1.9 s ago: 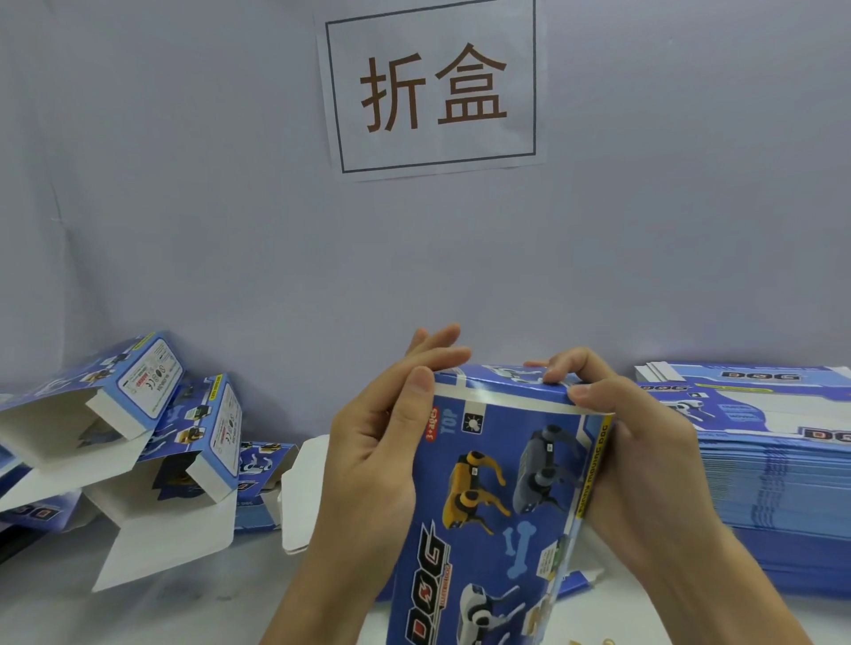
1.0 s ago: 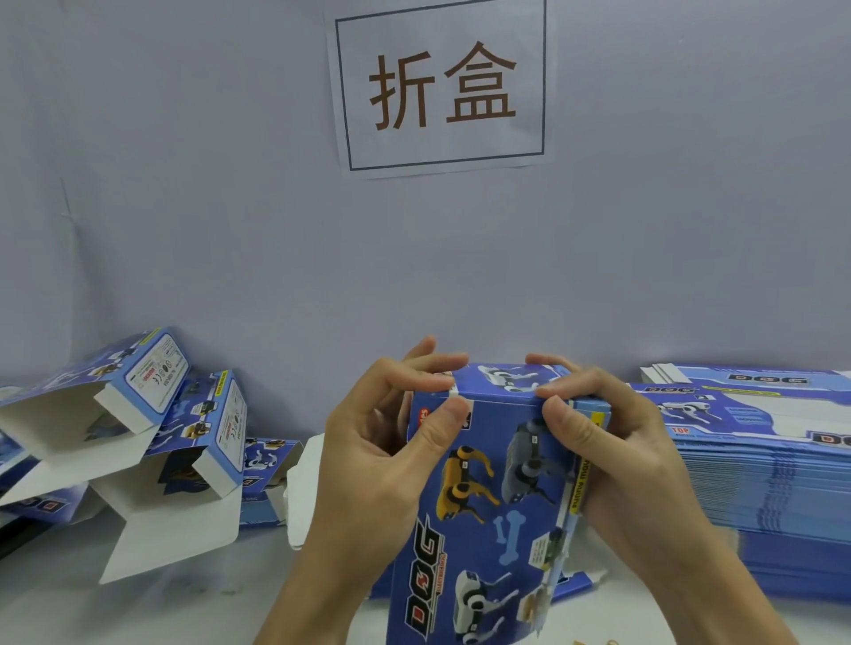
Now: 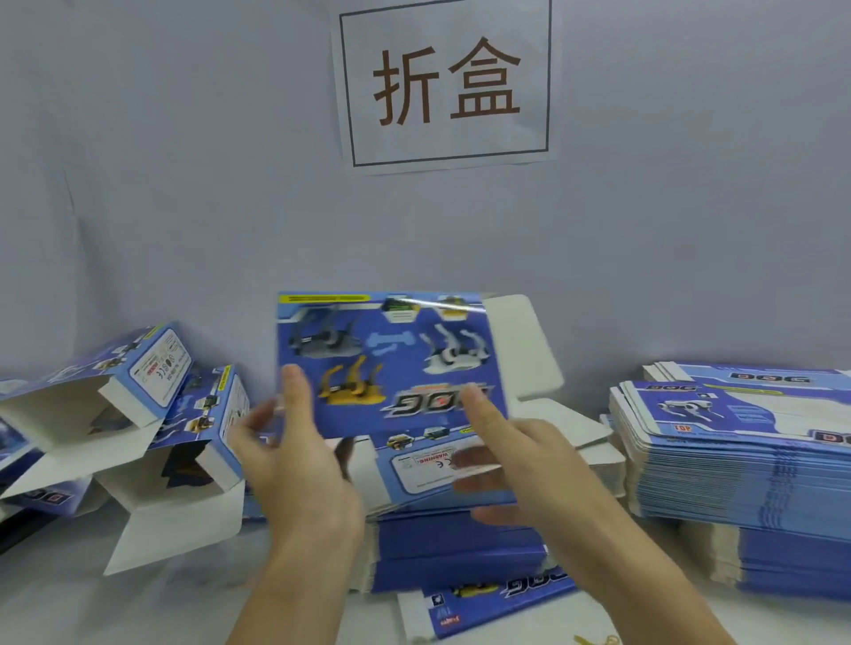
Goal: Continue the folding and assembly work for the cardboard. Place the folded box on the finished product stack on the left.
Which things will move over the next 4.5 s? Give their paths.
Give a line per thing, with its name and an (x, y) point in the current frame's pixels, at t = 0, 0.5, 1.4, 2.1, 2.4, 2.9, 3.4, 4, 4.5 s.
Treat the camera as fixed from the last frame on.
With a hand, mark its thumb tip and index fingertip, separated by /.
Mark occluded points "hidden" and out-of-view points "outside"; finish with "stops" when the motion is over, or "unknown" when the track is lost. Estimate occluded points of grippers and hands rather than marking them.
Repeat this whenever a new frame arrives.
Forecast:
blue robot dog carton: (388, 366) (512, 444) (480, 527) (476, 527) (484, 515) (484, 518) (327, 340) (25, 331) (25, 331)
blue robot dog carton: (425, 463) (425, 463) (425, 463) (425, 463) (425, 463) (425, 463) (425, 463) (447, 438) (460, 437)
left hand: (293, 365)/(282, 391) (402, 374)/(380, 324) (409, 373)/(424, 407) (405, 399)/(418, 408) (431, 392)/(433, 352) (437, 410)/(441, 380) (294, 348)/(282, 355) (433, 484)/(410, 452) (438, 441)/(422, 410)
right hand: (459, 390)/(445, 426) (535, 388)/(591, 311) (571, 360)/(512, 407) (509, 396)/(510, 418) (532, 420)/(503, 370) (521, 416)/(511, 370) (603, 384)/(562, 376) (485, 452)/(481, 468) (512, 456)/(532, 421)

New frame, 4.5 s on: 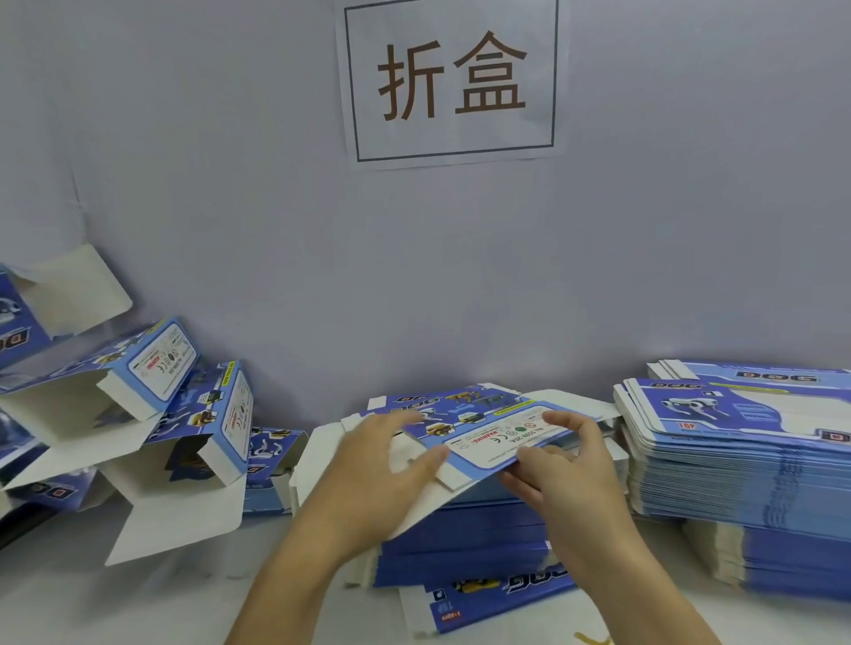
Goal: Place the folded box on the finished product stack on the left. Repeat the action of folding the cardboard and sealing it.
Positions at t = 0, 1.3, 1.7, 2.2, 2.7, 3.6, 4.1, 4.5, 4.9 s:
blue robot dog carton: (463, 432) (563, 344) (521, 331) (462, 389) (475, 404) (461, 492) (479, 495) (483, 513) (478, 506)
left hand: (440, 436)/(425, 406) (431, 417)/(391, 303) (455, 391)/(452, 318) (407, 394)/(413, 370) (425, 379)/(434, 344) (436, 360)/(413, 336) (430, 365)/(401, 317) (399, 367)/(441, 387) (379, 357)/(406, 360)
right hand: (515, 452)/(535, 418) (533, 417)/(583, 326) (514, 430)/(568, 320) (543, 370)/(545, 332) (530, 349)/(515, 334) (499, 401)/(502, 332) (523, 384)/(541, 303) (551, 363)/(527, 389) (560, 378)/(530, 369)

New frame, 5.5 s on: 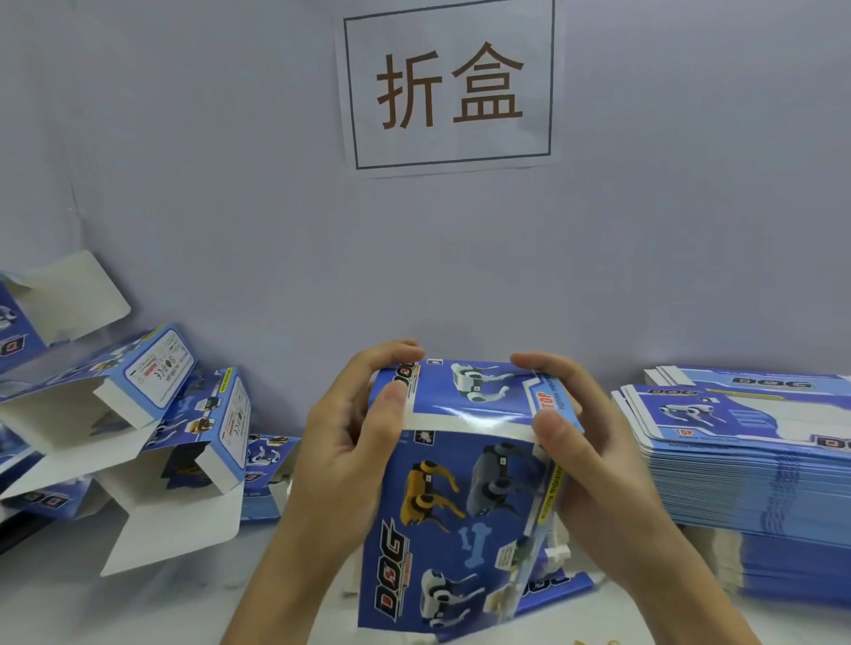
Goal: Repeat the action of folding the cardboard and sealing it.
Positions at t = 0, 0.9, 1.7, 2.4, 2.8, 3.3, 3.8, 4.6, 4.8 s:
blue robot dog carton: (465, 499) (467, 510) (469, 504) (465, 500) (469, 501) (361, 356) (533, 444) (488, 539) (483, 546)
left hand: (402, 379)/(422, 354) (383, 352)/(424, 363) (407, 359)/(418, 335) (411, 370)/(437, 378) (446, 386)/(444, 382) (262, 346)/(216, 377) (420, 375)/(380, 330) (411, 397)/(437, 418) (406, 400)/(381, 333)
right hand: (533, 414)/(508, 360) (546, 357)/(515, 375) (520, 378)/(510, 362) (545, 408)/(508, 399) (540, 374)/(508, 377) (399, 432)/(406, 503) (574, 391)/(581, 336) (528, 398)/(509, 433) (534, 414)/(522, 349)

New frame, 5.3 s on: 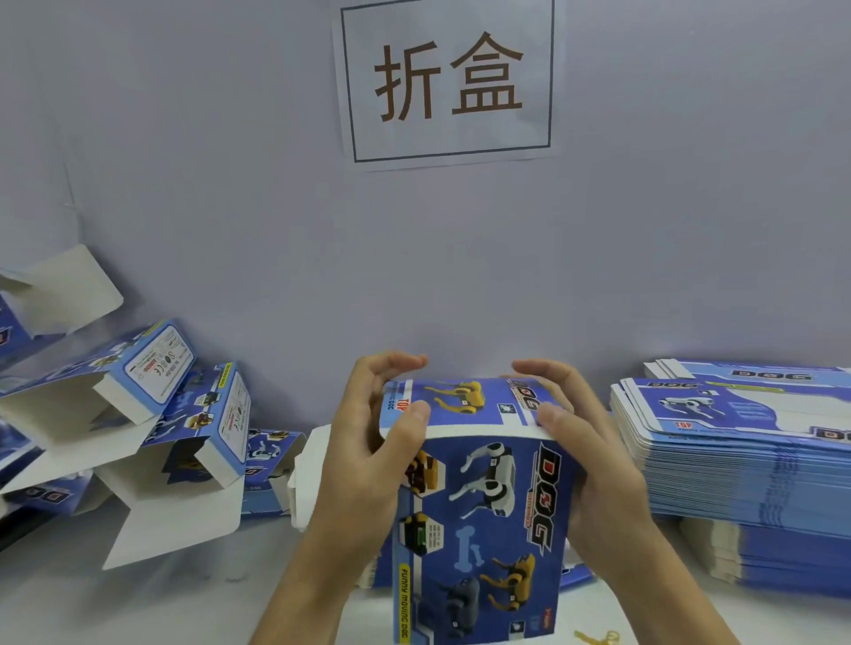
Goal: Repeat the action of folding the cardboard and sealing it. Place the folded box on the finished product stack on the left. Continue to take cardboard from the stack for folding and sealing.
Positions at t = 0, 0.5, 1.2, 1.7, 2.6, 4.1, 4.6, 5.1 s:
blue robot dog carton: (479, 516) (466, 521) (59, 243) (59, 243) hidden hidden hidden hidden
blue robot dog carton: (444, 452) (444, 452) (444, 452) (468, 443) (484, 342) (414, 412) (475, 444) (471, 467)
left hand: (421, 404)/(424, 371) (418, 407)/(424, 372) (361, 403)/(342, 375) (460, 499)/(446, 444) (445, 399)/(453, 396) (381, 347)/(368, 328) (398, 361)/(432, 352) (412, 389)/(415, 354)
right hand: (529, 413)/(507, 380) (507, 436)/(499, 377) (562, 405)/(525, 398) (490, 438)/(496, 431) (449, 426)/(527, 344) (455, 463)/(500, 359) (560, 378)/(563, 336) (529, 392)/(551, 311)

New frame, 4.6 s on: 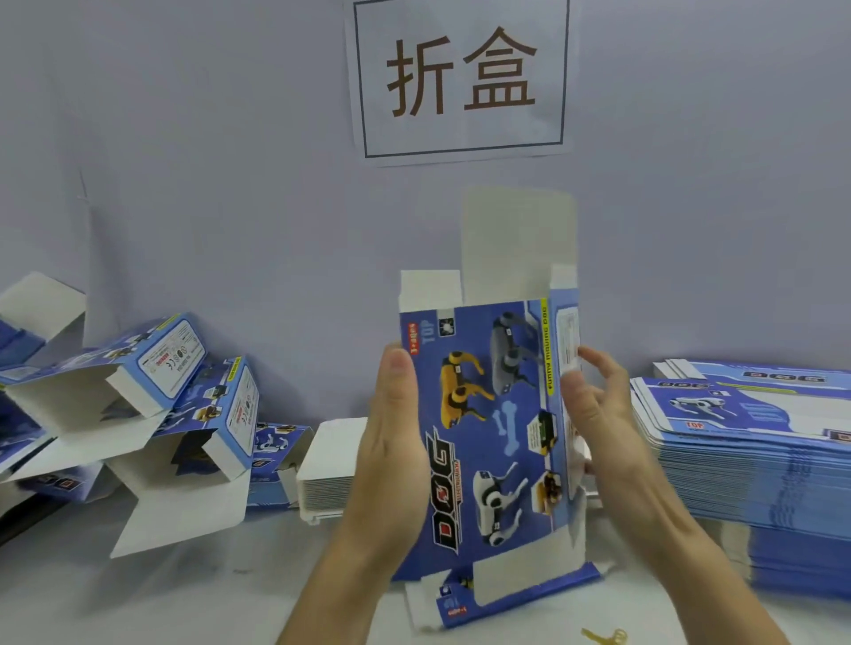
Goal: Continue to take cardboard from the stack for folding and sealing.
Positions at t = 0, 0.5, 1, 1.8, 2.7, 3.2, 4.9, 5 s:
blue robot dog carton: (489, 439) (487, 461) (495, 500) (495, 524) (492, 496) (499, 498) (507, 505) (506, 502)
left hand: (413, 355)/(443, 348) (426, 384)/(426, 350) (416, 357)/(380, 302) (422, 380)/(409, 305) (425, 378)/(435, 346) (446, 342)/(458, 354) (444, 366)/(469, 361) (491, 385)/(499, 371)
right hand: (575, 375)/(576, 334) (544, 388)/(566, 307) (537, 394)/(533, 342) (571, 383)/(560, 310) (552, 387)/(531, 349) (583, 342)/(548, 361) (559, 414)/(547, 403) (549, 381)/(551, 390)

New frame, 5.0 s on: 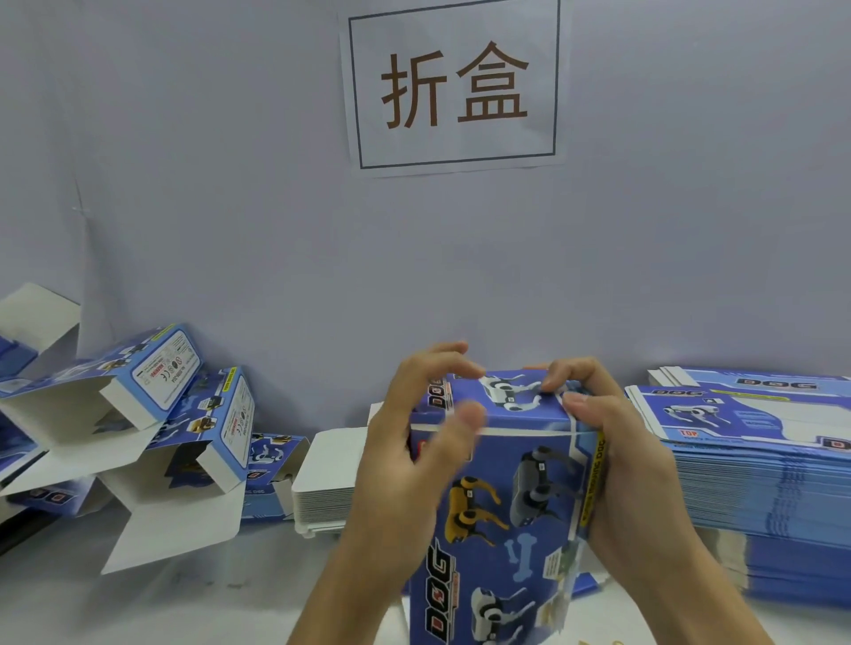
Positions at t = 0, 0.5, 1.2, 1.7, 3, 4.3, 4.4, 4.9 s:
blue robot dog carton: (499, 516) (511, 518) (522, 517) (465, 436) (503, 524) (487, 536) stops
left hand: (484, 397)/(492, 384) (499, 422)/(501, 374) (499, 411)/(481, 405) (426, 373)/(390, 321) (426, 384)/(449, 408) (445, 475)/(457, 409) (443, 461)/(459, 410) (477, 465)/(471, 417)
right hand: (542, 392)/(544, 401) (549, 422)/(542, 408) (571, 411)/(578, 419) (564, 360)/(572, 314) (563, 366)/(509, 394) (528, 477)/(501, 396) (534, 456)/(505, 391) (508, 471)/(504, 394)

